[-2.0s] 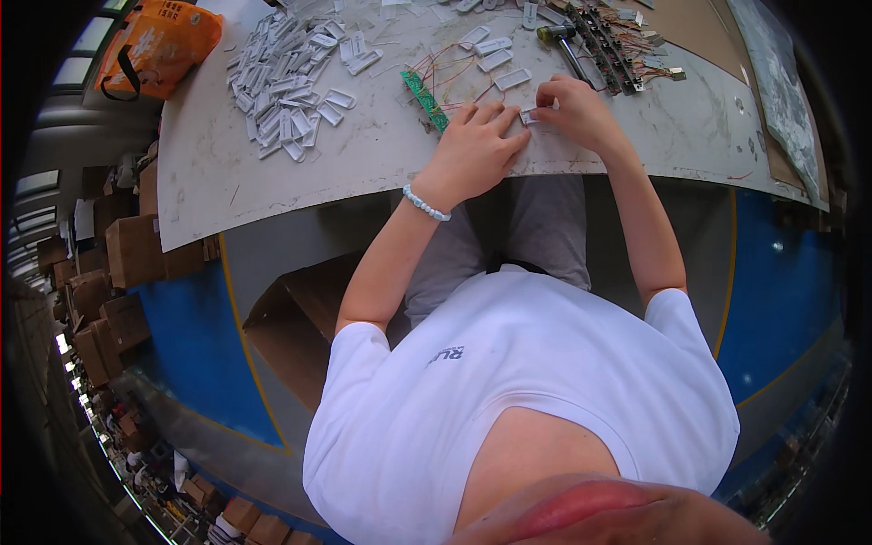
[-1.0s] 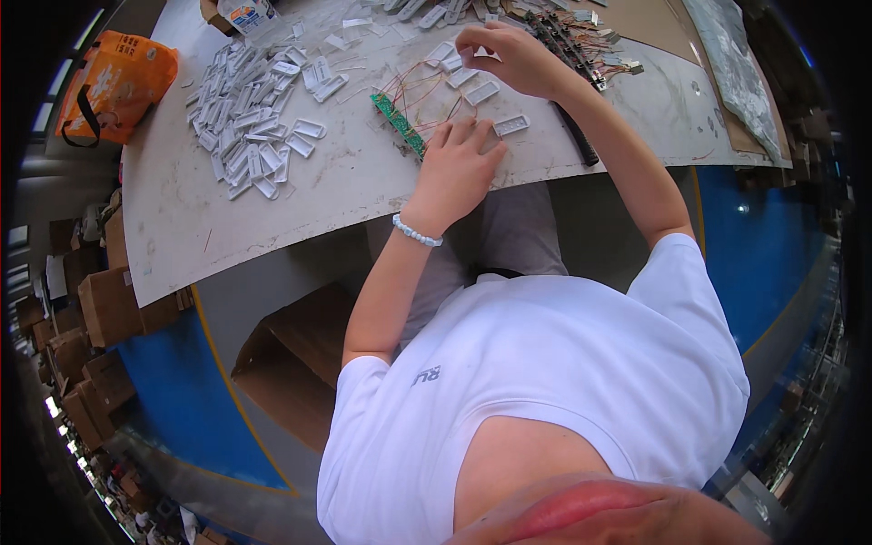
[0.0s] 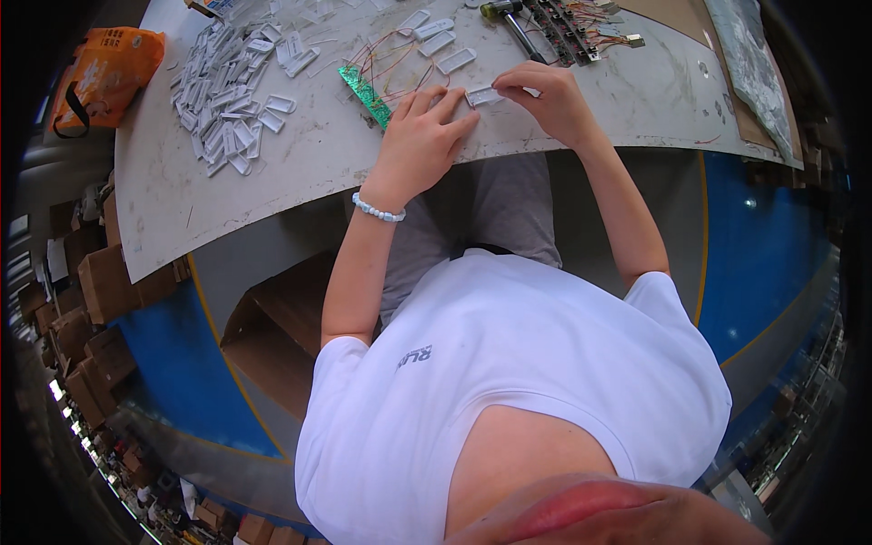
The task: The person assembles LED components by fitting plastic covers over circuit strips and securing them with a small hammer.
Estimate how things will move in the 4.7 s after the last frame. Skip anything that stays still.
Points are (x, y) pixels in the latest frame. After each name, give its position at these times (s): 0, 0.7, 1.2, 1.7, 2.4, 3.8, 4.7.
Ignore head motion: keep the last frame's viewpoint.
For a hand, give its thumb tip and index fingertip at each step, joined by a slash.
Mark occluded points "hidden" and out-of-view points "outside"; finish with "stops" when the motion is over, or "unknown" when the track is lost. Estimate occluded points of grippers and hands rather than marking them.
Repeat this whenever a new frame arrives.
small black-handled hammer: (527, 45) (527, 45) (527, 45) (527, 45) (527, 45) (556, 72) (550, 113)
right hand: (505, 89)/(499, 79) (496, 92)/(487, 80) (498, 97)/(490, 87) (495, 98)/(490, 85) (495, 95)/(487, 83) (573, 104)/(565, 86) (572, 161)/(575, 129)

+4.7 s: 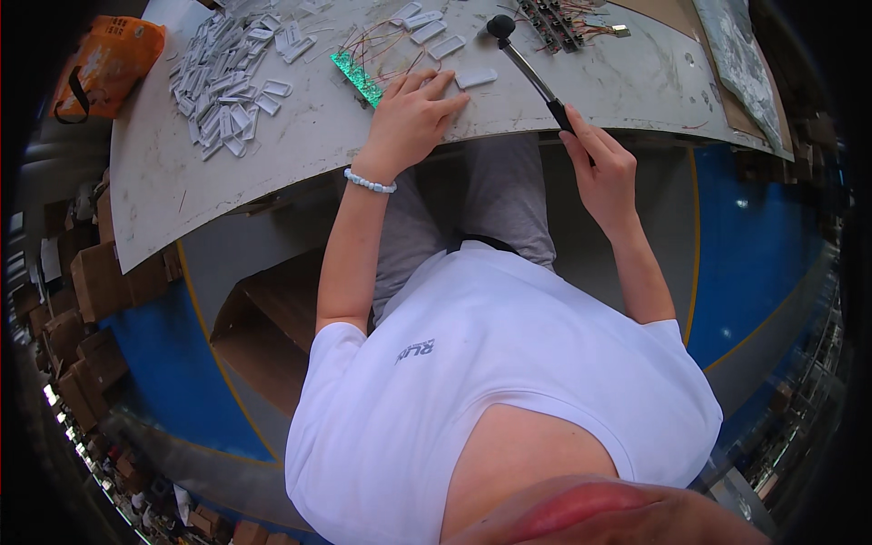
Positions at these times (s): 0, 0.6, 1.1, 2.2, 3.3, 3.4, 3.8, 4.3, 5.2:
small black-handled hammer: (540, 87) (540, 101) (543, 53) (534, 35) stops
white plastic housing: hidden hidden hidden hidden hidden hidden outside outside (501, 70)
left hand: (450, 109)/(466, 95) (452, 106)/(469, 93) (429, 98)/(451, 80) (324, 133)/(325, 114) (246, 82)/(248, 67) (244, 74)/(244, 60) outside (456, 34)/(445, 25) (471, 76)/(470, 72)
right hand: (562, 137)/(564, 104) (566, 141)/(563, 113) (559, 86)/(563, 67) outside (388, 25)/(388, 5) (398, 10)/outside outside outside (503, 66)/(492, 65)

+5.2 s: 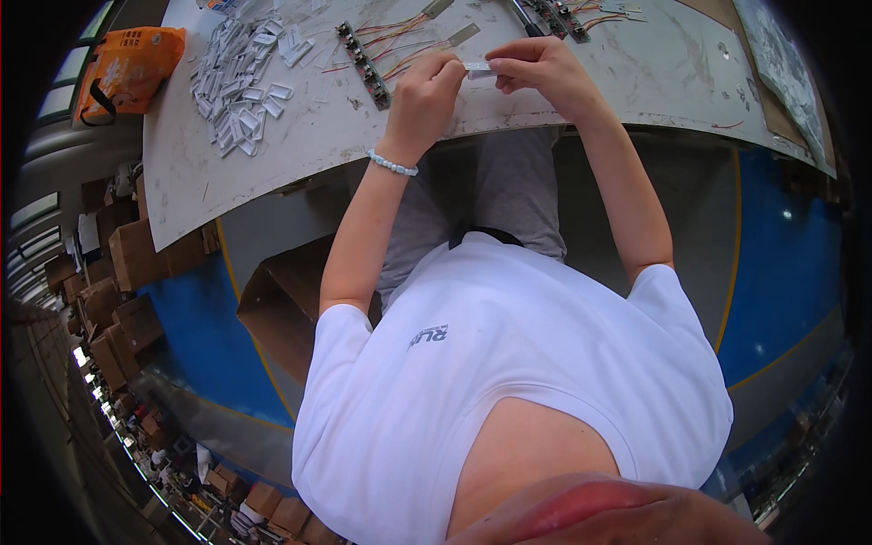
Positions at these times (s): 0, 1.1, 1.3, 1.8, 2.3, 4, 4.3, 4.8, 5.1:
white plastic housing: (478, 68) (464, 76) (465, 73) (463, 73) (443, 70) stops
left hand: (462, 73)/(458, 70) (452, 70)/(455, 55) (452, 64)/(459, 51) (457, 90)/(464, 75) (466, 110)/(466, 92) stops
right hand: (492, 61)/(485, 60) (482, 70)/(479, 66) (479, 66)/(476, 61) (478, 71)/(484, 65) (442, 37)/(447, 29) (487, 76)/(465, 64) (486, 73)/(462, 65) (487, 73)/(469, 65) (484, 78)/(469, 68)

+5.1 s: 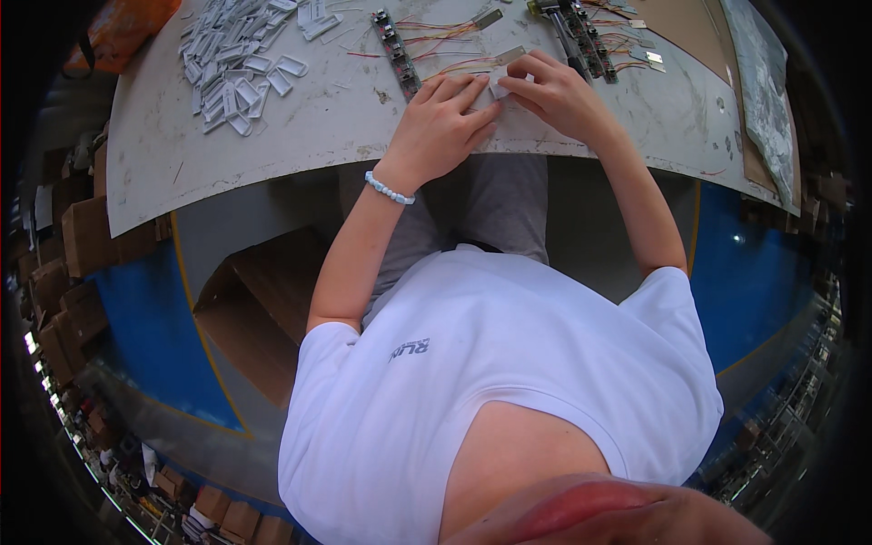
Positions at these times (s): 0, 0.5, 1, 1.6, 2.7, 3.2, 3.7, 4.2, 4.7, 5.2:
small black-handled hammer: (574, 57) (574, 57) (574, 57) (583, 68) (587, 95) (574, 83) (602, 113) (585, 91) (593, 95) (593, 95)
white plastic housing: hidden hidden hidden hidden (318, 28) (318, 28) (318, 28) (318, 28) (329, 25) (428, 12)
left hand: (491, 124)/(497, 106) (490, 123)/(497, 105) (491, 123)/(498, 105) (491, 120)/(500, 102) (490, 117)/(495, 95) (486, 116)/(483, 92) (487, 120)/(490, 100) (488, 112)/(486, 86) (479, 120)/(480, 95) (459, 68)/(468, 54)
right hand: (515, 97)/(504, 84) (517, 91)/(503, 82) (515, 94)/(501, 81) (584, 74)/(577, 65) (601, 128)/(596, 127) (590, 127)/(608, 115) (608, 166)/(609, 152) (602, 108)/(607, 98) (325, 34)/(332, 10) outside

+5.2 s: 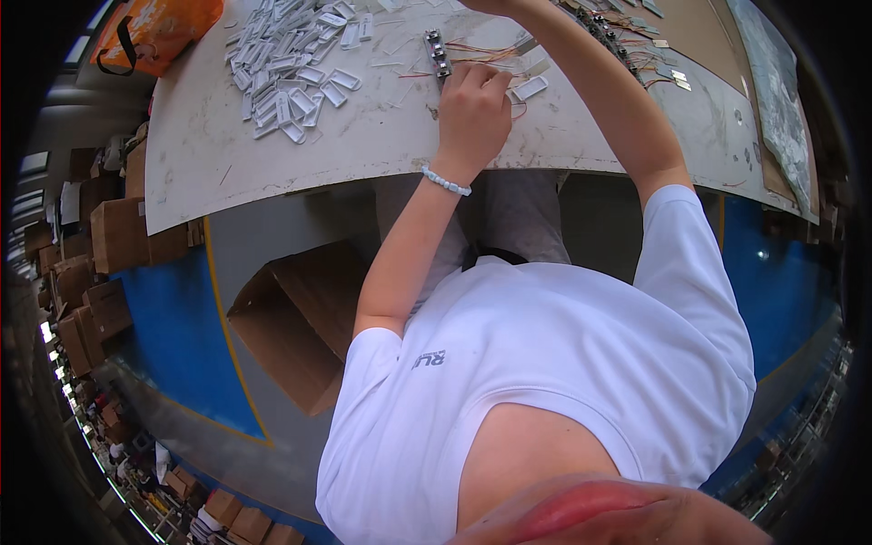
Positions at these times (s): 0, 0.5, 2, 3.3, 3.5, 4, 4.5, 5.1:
white plastic housing: (468, 35) (572, 45) (532, 64) stops
left hand: (502, 91)/(509, 78) (521, 70)/(513, 61) (506, 57)/(505, 47) (516, 97)/(521, 83) (524, 102)/(524, 87) stops
right hand: outside (571, 39)/(566, 34) (526, 61)/(520, 59) (526, 65)/(528, 58) (438, 5)/outside (460, 4)/outside (542, 59)/(537, 48) (544, 70)/(539, 61)

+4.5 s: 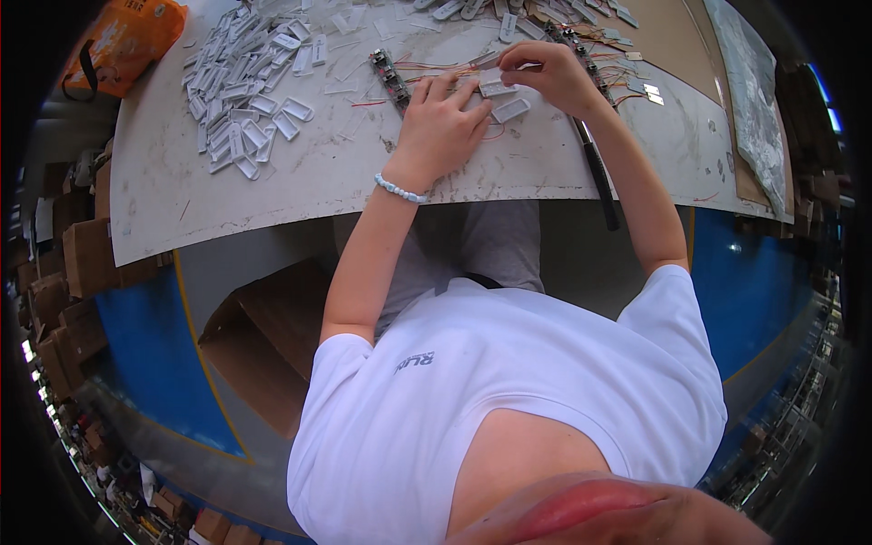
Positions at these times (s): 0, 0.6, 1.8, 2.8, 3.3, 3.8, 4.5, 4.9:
small black-handled hammer: (587, 144) (587, 144) (587, 144) (545, 111) (578, 111) (565, 83) stops
white plastic housing: hidden hidden hidden hidden hidden (319, 52) (322, 52) (359, 17)
small translucent plastic cover: hidden hidden hidden hidden hidden hidden (301, 116) (341, 86)
left hand: (485, 118)/(487, 103) (485, 118)/(487, 103) (482, 118)/(486, 105) (481, 114)/(487, 101) (424, 88)/(435, 67) (309, 92)/(304, 83) (306, 106)/(300, 102) (336, 86)/(338, 76)
right hand: (507, 77)/(502, 65) (508, 89)/(504, 79) (578, 111)/(588, 93) (563, 142)/(562, 117) (583, 118)/(588, 111) (446, 55)/(440, 44) (319, 63)/(307, 45) (362, 19)/(356, 12)

